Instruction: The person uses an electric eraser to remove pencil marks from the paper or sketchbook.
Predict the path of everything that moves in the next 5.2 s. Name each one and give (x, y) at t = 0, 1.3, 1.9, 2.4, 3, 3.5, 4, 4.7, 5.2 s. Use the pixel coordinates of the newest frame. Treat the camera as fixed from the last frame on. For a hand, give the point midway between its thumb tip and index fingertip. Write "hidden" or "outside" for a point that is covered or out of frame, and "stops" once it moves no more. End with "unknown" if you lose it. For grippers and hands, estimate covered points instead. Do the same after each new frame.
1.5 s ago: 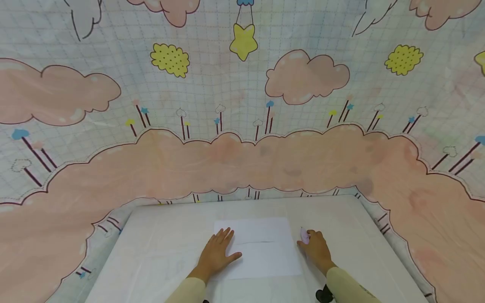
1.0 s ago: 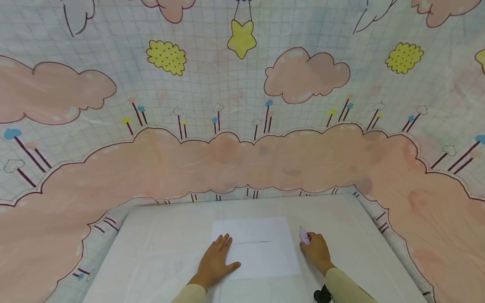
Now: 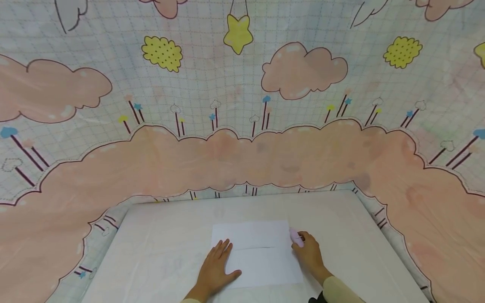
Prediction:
lilac electric eraser: (296, 237) (285, 248) stops
right hand: (291, 239) (278, 245) stops

